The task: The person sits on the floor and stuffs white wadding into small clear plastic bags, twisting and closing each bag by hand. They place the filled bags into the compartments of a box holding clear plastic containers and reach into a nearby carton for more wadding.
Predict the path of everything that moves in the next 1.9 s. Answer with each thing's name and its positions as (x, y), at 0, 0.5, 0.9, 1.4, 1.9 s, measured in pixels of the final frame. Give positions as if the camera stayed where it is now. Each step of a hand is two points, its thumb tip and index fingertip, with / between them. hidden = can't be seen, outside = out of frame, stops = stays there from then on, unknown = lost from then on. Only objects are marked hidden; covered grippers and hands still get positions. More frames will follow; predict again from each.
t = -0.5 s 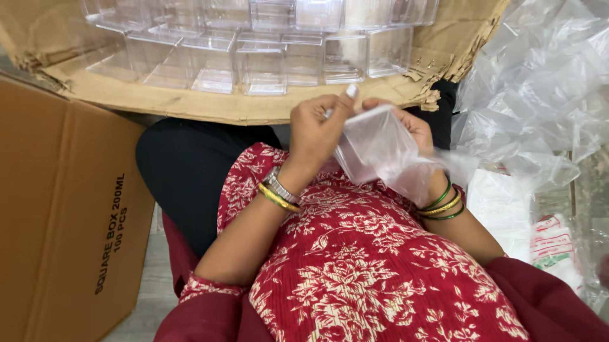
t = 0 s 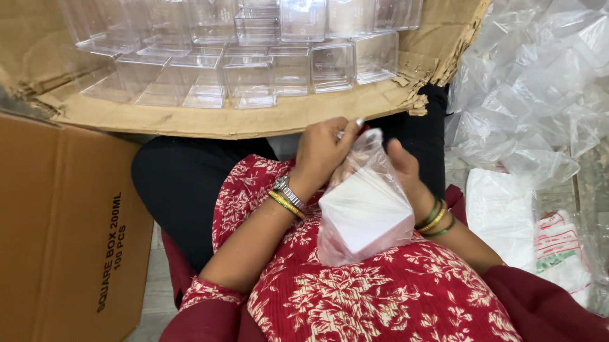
clear square container in a plastic bag: (364, 207) (548, 98) hidden hidden hidden
crumpled empty clear plastic bag: hidden (327, 154) (344, 142) (297, 124) (299, 145)
left hand: (357, 118)/(349, 130) (324, 110)/(327, 97) (327, 110)/(333, 103) (291, 118)/(282, 95) (281, 136)/(281, 128)
right hand: (380, 158)/(352, 167) (575, 95)/(588, 99) (438, 87)/(445, 72) (322, 119)/(318, 112) (329, 119)/(324, 116)

